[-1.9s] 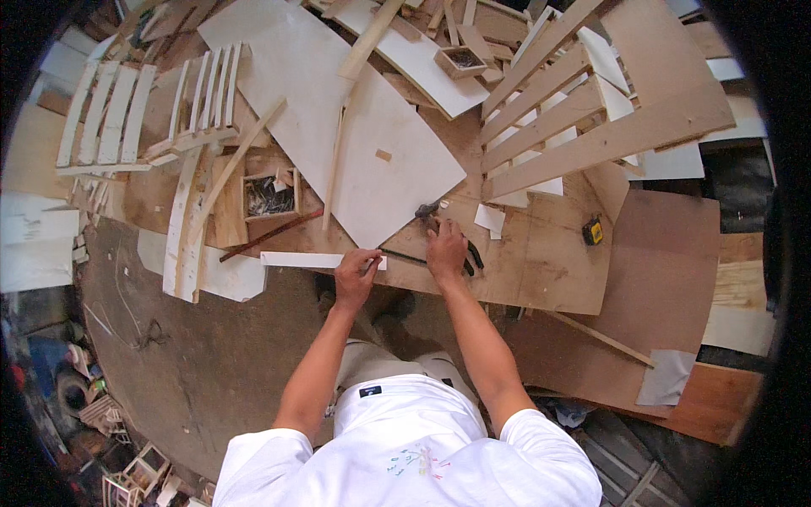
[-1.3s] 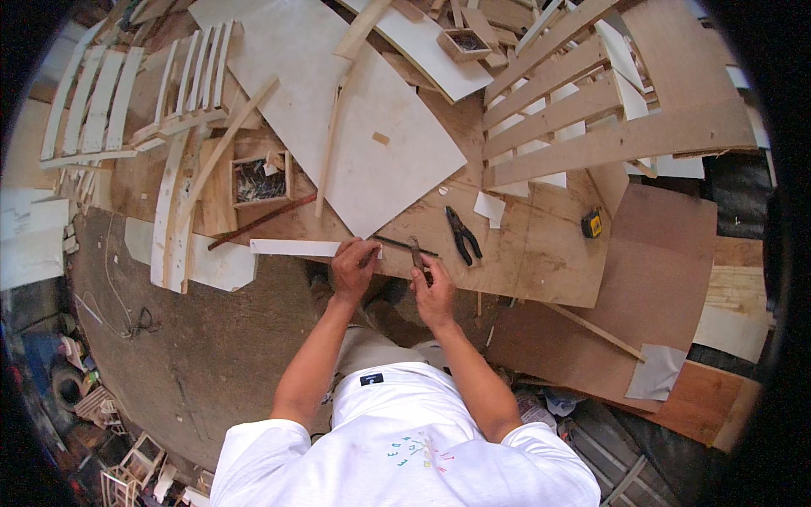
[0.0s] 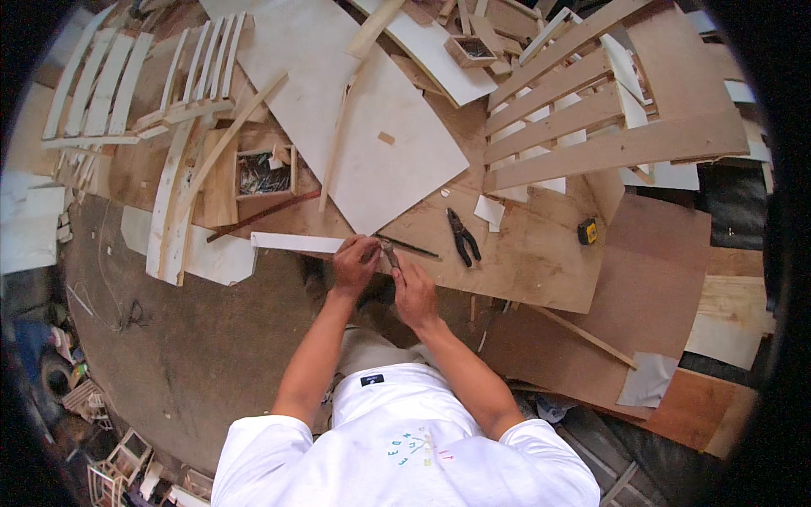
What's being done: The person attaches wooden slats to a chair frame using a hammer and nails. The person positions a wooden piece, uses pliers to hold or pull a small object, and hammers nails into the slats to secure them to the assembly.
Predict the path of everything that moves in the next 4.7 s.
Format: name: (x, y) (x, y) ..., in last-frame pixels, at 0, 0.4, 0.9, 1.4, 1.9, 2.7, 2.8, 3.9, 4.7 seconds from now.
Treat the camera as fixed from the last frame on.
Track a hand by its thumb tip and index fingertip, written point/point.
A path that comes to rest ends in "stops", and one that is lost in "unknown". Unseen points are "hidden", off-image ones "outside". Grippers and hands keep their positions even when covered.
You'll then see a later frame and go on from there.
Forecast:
claw hammer: (392, 259) (415, 254) (398, 258) (395, 260) (395, 261) (403, 256) (401, 256) (394, 273) (393, 270)
right hand: (396, 269)/(397, 252) (414, 266)/(418, 252) (400, 271)/(405, 256) (396, 275)/(403, 255) (396, 277)/(401, 255) (402, 271)/(405, 270) (401, 270)/(405, 270) (386, 284)/(392, 283) (383, 276)/(392, 275)

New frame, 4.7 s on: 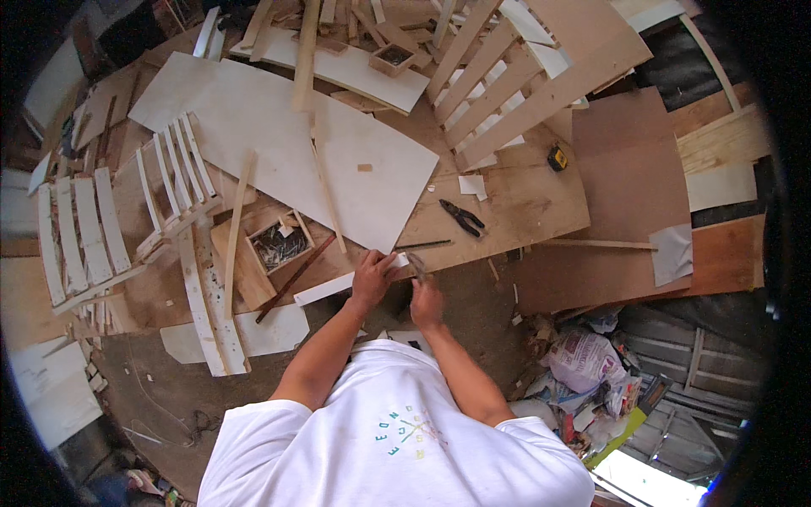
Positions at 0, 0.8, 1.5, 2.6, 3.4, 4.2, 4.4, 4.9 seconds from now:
claw hammer: (418, 270) (416, 266) (443, 268) (411, 257) (408, 260) (430, 266) (428, 270) (420, 271)
right hand: (411, 279)/(418, 275) (414, 278)/(419, 272) (439, 280)/(431, 287) (411, 269)/(413, 248) (413, 273)/(416, 255) (428, 279)/(434, 263) (425, 285)/(432, 268) (421, 285)/(426, 276)

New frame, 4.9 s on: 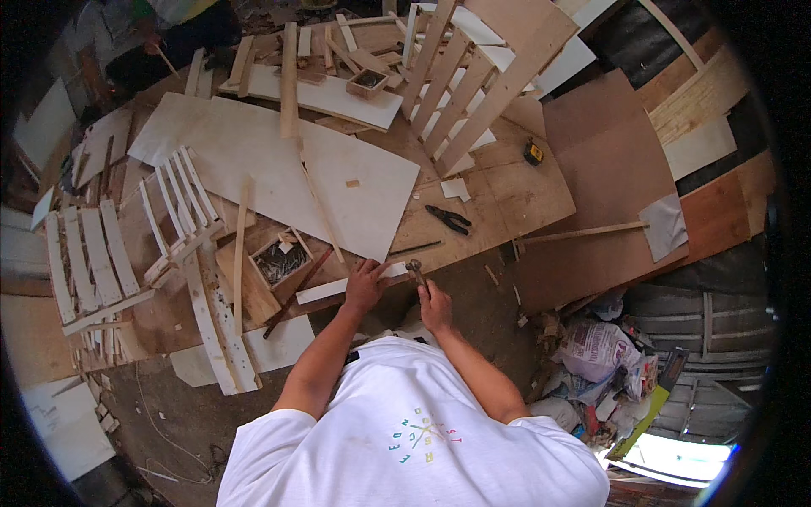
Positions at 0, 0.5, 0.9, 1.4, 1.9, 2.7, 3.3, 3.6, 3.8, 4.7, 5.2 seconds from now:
claw hammer: (418, 275) (417, 262) (421, 254) (413, 263) (411, 263) (407, 262) (405, 263) (403, 258) (399, 256) (394, 333) (333, 389)
white wooden slat: (351, 284) (350, 283) (348, 282) (347, 286) (345, 286) (347, 286) (354, 289) (353, 287) (347, 284) (403, 378) (339, 423)
left hand: (389, 280)/(389, 263) (384, 275)/(385, 271) (373, 255)/(369, 266) (367, 254)/(369, 267) (368, 256)/(368, 269) (370, 257)/(368, 268) (375, 269)/(368, 270) (389, 288)/(381, 272) (378, 287)/(377, 269) (417, 384)/(397, 378) (354, 430)/(335, 420)
right hand: (421, 287)/(425, 279) (419, 273)/(419, 276) (424, 265)/(420, 260) (427, 271)/(414, 253) (426, 273)/(411, 255) (421, 271)/(408, 253) (397, 280)/(406, 263) (396, 275)/(404, 267) (394, 271)/(402, 263) (401, 348)/(397, 338) (334, 396)/(331, 388)

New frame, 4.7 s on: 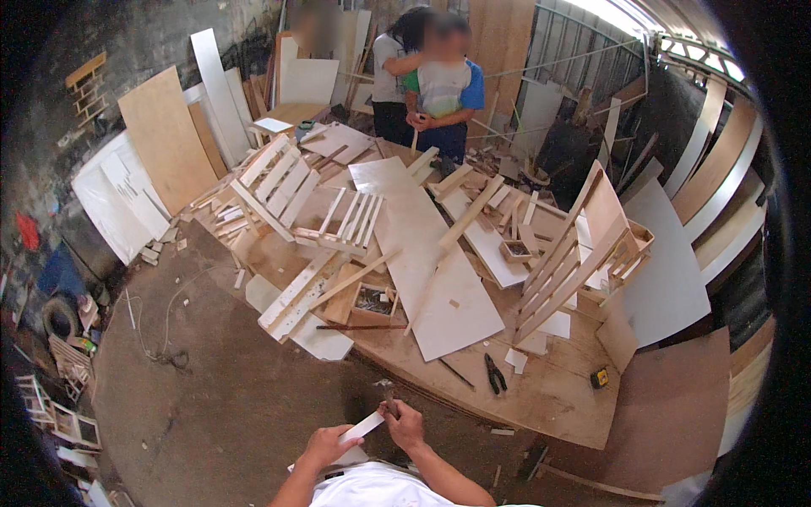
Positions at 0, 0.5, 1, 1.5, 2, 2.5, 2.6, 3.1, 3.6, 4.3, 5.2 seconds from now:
claw hammer: (389, 398) (319, 381) (309, 330) (287, 276) (308, 252) (321, 241) (323, 240) (321, 250) (321, 252) stops
white wooden slat: (361, 428) (293, 404) (276, 355) (274, 259) (318, 225) (322, 215) (320, 212) (325, 221) (332, 228) (326, 224) (325, 228)
left hand: (364, 440)/(357, 428) (294, 417)/(293, 403) (256, 367)/(263, 368) (270, 270)/(274, 271) (310, 236)/(317, 238) (319, 232)/(325, 233) (312, 230)/(317, 227) (294, 166)/(303, 167) (346, 204)/(348, 207) (340, 200)/(344, 201) (337, 201)/(342, 202)
right hand: (383, 410)/(387, 404) (314, 385)/(319, 380) (299, 330)/(309, 327) (270, 279)/(283, 278) (287, 254)/(305, 255) (307, 243)/(319, 244) (309, 241)/(320, 242) (312, 250)/(322, 251) (311, 248)/(322, 252) (306, 246)/(320, 249) (304, 251)/(316, 256)

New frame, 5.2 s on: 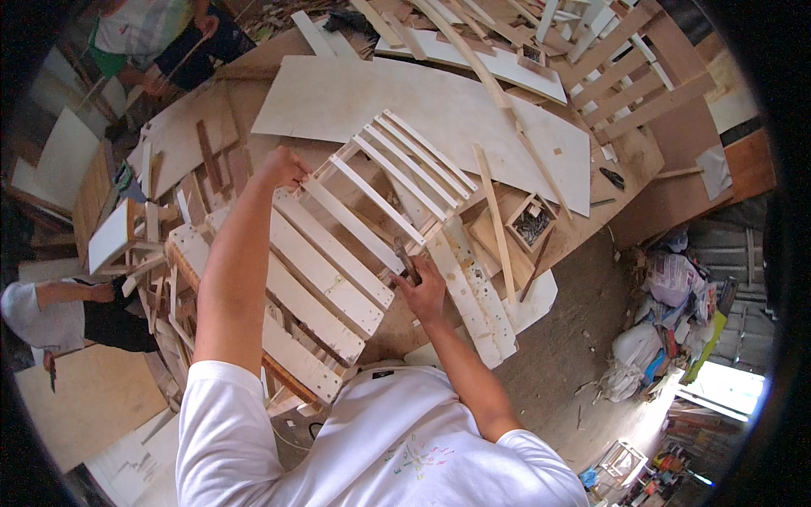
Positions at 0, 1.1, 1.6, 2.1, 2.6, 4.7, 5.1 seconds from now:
claw hammer: (407, 261) (404, 269) (405, 267) (404, 269) (402, 278) (404, 269) (397, 305)
white wooden slat: (355, 224) (347, 229) (351, 229) (346, 226) (347, 225) (321, 293) (339, 371)
slatted wooden chair frame: (329, 247) (329, 247) (329, 247) (329, 247) (329, 247) (292, 322) (334, 389)
left hand: (301, 181)/(306, 174) (295, 181)/(300, 176) (313, 175)/(312, 171) (367, 256)/(364, 237) (370, 259)/(362, 235) (331, 465)/(292, 445) (371, 485)/(344, 474)
right hand: (394, 276)/(411, 261) (393, 280)/(406, 261) (395, 279)/(406, 261) (399, 280)/(410, 261) (412, 297)/(413, 274) (380, 293)/(392, 278) (393, 324)/(393, 319)

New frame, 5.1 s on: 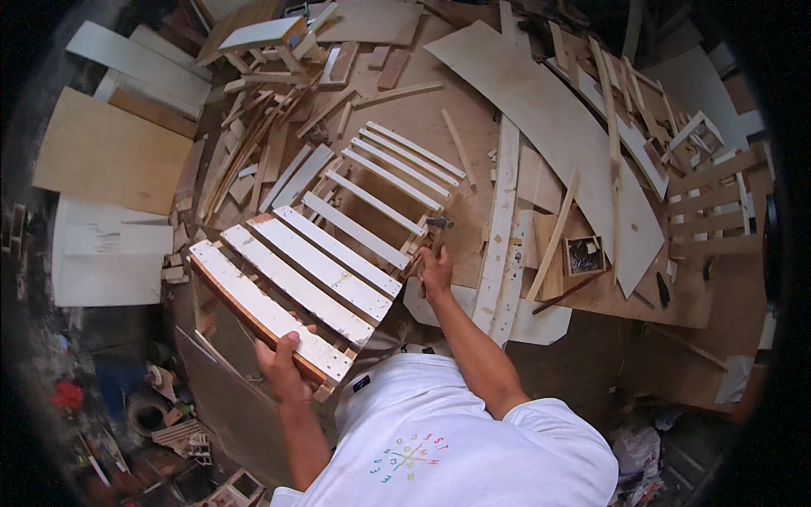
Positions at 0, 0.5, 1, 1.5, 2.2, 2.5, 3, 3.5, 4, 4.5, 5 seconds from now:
claw hammer: (438, 237) (447, 232) (432, 263) (424, 261) (429, 251) (431, 254) (427, 252) (417, 259) (427, 253) stops
left hand: (293, 335)/(277, 314) (324, 328)/(311, 314) (320, 327)/(297, 310) (321, 322)/(301, 307) stops
right hand: (423, 249)/(425, 246) (438, 241)/(444, 232) (438, 276)/(437, 259) (431, 274)/(433, 251) (432, 273)/(432, 246) (434, 272)/(435, 246) (433, 270)/(433, 246) (426, 273)/(425, 248) (435, 271)/(434, 247) stops

